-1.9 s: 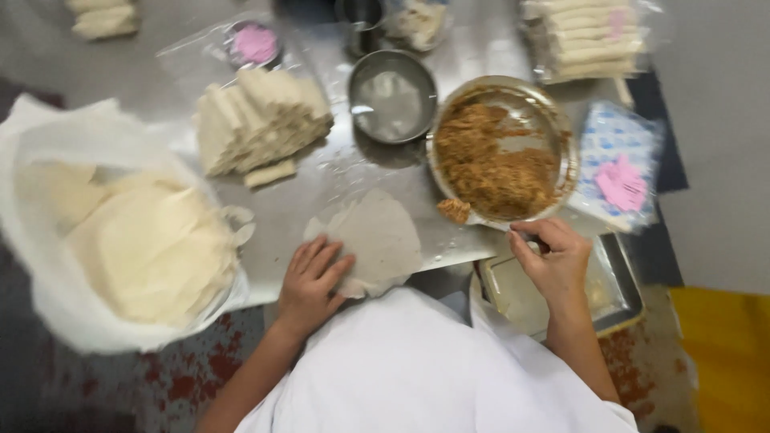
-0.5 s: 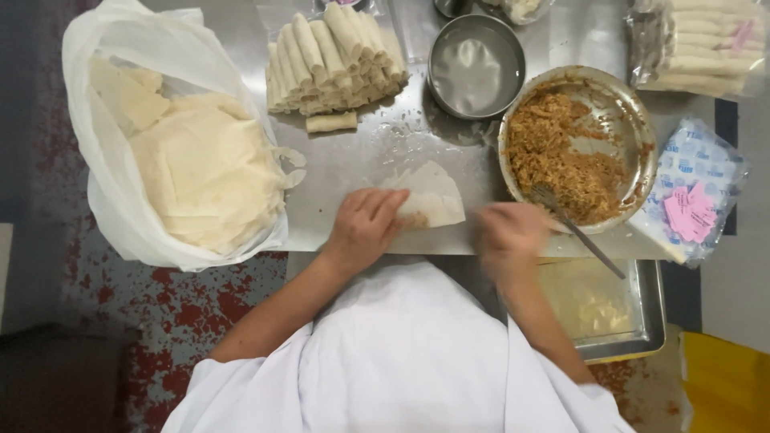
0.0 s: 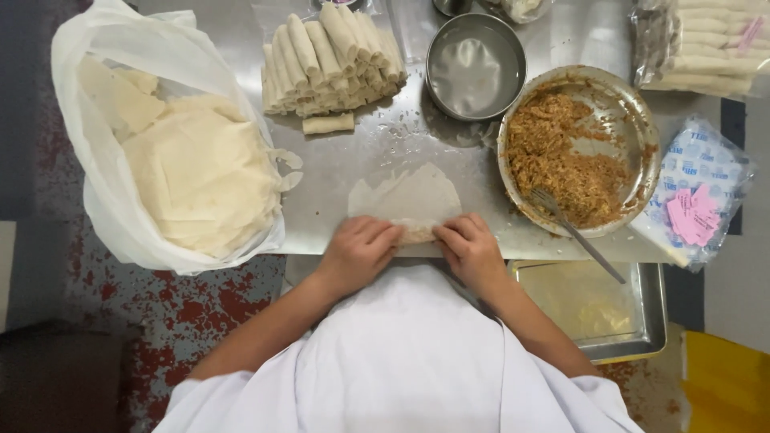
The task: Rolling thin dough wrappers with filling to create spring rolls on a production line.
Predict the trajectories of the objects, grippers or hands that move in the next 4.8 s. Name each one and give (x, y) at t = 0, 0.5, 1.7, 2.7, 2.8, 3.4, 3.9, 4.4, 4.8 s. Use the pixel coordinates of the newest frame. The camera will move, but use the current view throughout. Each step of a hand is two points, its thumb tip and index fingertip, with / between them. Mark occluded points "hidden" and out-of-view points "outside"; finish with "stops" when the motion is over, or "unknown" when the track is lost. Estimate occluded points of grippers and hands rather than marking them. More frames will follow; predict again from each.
thin spring roll wrapper: (407, 209) (413, 209) (407, 199) (404, 180) (403, 178) (402, 167) (350, 116) hidden hidden
left hand: (397, 245)/(403, 227) (388, 220)/(374, 224) (401, 232)/(410, 219) (396, 182)/(395, 169) (393, 181)/(394, 170) (393, 179)/(398, 156) (316, 176)/(293, 129) outside/(91, 215) outside/(88, 214)
right hand: (438, 238)/(435, 231) (454, 230)/(445, 223) (423, 226)/(413, 216) (413, 178)/(414, 174) (412, 175)/(413, 170) (419, 160)/(411, 149) (371, 136)/(375, 127) (258, 118)/(274, 128) (199, 213)/(198, 209)

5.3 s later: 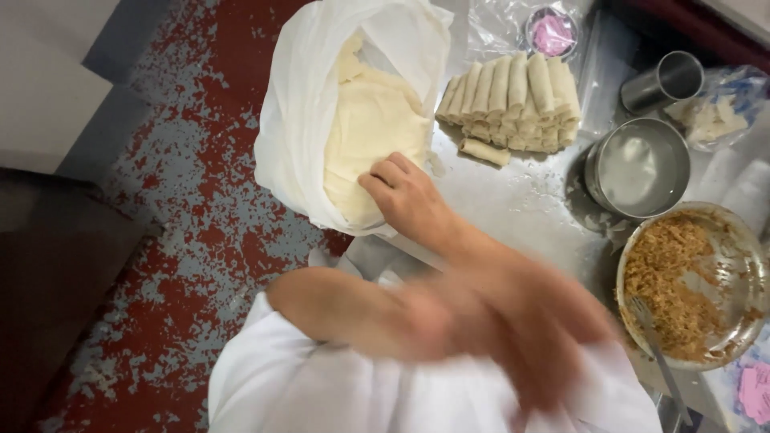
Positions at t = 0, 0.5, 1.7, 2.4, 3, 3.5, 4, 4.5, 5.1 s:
metal fork: (661, 358) (661, 358) (661, 358) (661, 358) (653, 348) (694, 356) (679, 356) (605, 328) (543, 308)
thin spring roll wrapper: (375, 144) (399, 140) (509, 266) (496, 265) stops
left hand: (314, 225)/(426, 211) (377, 188)/(376, 170) (467, 313)/(485, 296) (472, 288)/(460, 283) (460, 281)/(465, 280) (477, 291)/(487, 281) (476, 296)/(487, 281) (485, 302)/(482, 285) (480, 301)/(472, 290)
right hand: (370, 181)/(366, 183) (441, 132)/(436, 120) (575, 286)/(560, 277) (499, 262)/(517, 222) (641, 352)/(659, 344) (712, 383)/(692, 363) (696, 385)/(683, 372) (615, 352)/(620, 337) (567, 324)/(560, 316)

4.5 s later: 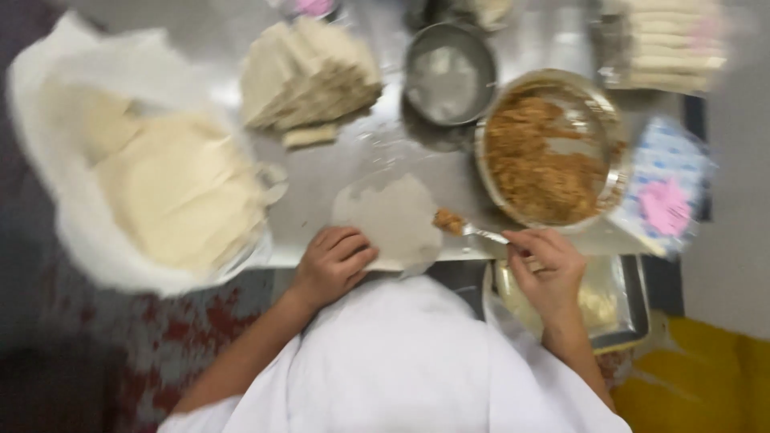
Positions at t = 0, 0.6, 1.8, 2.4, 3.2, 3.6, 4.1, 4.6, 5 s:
metal fork: (486, 235) (430, 246) (547, 205) stops
thin spring roll wrapper: (387, 220) (386, 227) (386, 223) (385, 218) (384, 209) (382, 206) (379, 201) (378, 184) (374, 181)
left hand: (379, 269)/(376, 253) (375, 270)/(370, 262) (367, 250)/(363, 244) (365, 247)/(349, 235) (382, 241)/(388, 226) (373, 213)/(371, 212) (369, 193)/(368, 189) (364, 179)/(362, 174) (367, 193)/(369, 166)
right hand: (511, 249)/(503, 236) (459, 247)/(448, 245) (414, 239)/(416, 237) (426, 231)/(416, 226) (401, 234)/(390, 219) (396, 217)/(392, 212) (396, 195)/(392, 192) (385, 187)/(385, 177) (388, 171)/(380, 163)

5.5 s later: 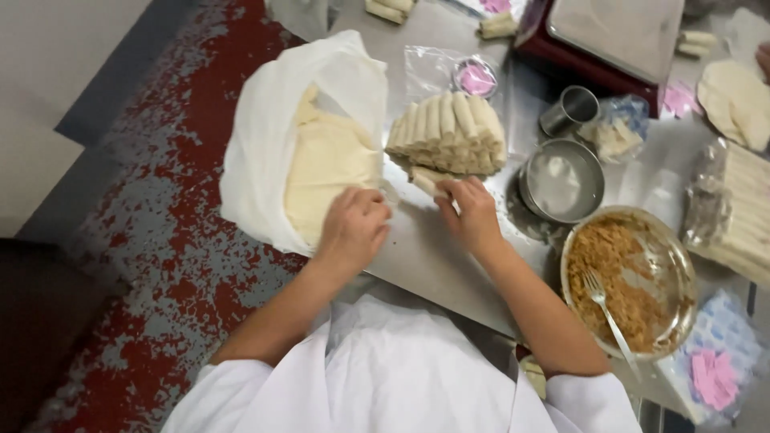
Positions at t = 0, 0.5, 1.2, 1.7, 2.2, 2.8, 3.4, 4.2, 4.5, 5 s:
metal fork: (612, 322) (612, 322) (612, 322) (612, 322) (612, 322) (612, 322) (627, 315) (607, 336) (561, 318) (501, 307)
thin spring roll wrapper: (428, 185) (409, 184) stops
thin spring roll wrapper: hidden (332, 173) (420, 235) (480, 266) (476, 273) stops
left hand: (388, 226)/(385, 215) (361, 212)/(355, 217) (387, 187)/(393, 182) (448, 287)/(440, 286) (442, 304)/(450, 277) (445, 308)/(461, 269) (449, 304)/(464, 268) (447, 306)/(462, 269) (448, 310)/(455, 283) (451, 303)/(439, 301)
right hand: (439, 198)/(439, 186) (435, 208)/(435, 207) (484, 218)/(440, 221) (529, 307)/(510, 300) (528, 196)/(539, 192) (504, 272)/(518, 247) (650, 352)/(641, 333) (620, 365)/(616, 352) (576, 341)/(579, 330) (529, 327)/(527, 323)

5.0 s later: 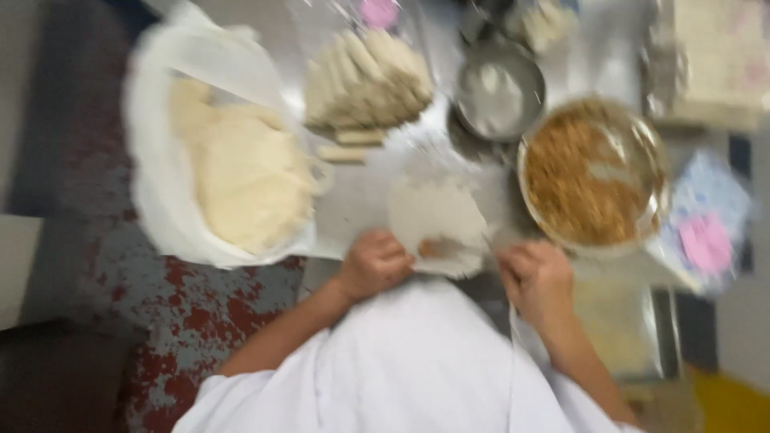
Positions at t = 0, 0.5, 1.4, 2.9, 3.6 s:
metal fork: (472, 249) (573, 226) (581, 241) stops
thin spring roll wrapper: (437, 224) (439, 221) (435, 218) (433, 201) (433, 195)
left hand: (418, 263)/(408, 264) (428, 253)/(412, 257) (417, 249)/(421, 234) (428, 230)/(430, 228) (425, 202)/(425, 199)
right hand: (503, 261)/(501, 257) (586, 247)/(589, 233) (461, 244)/(459, 235) (441, 234)/(433, 236) (444, 221)/(443, 214)

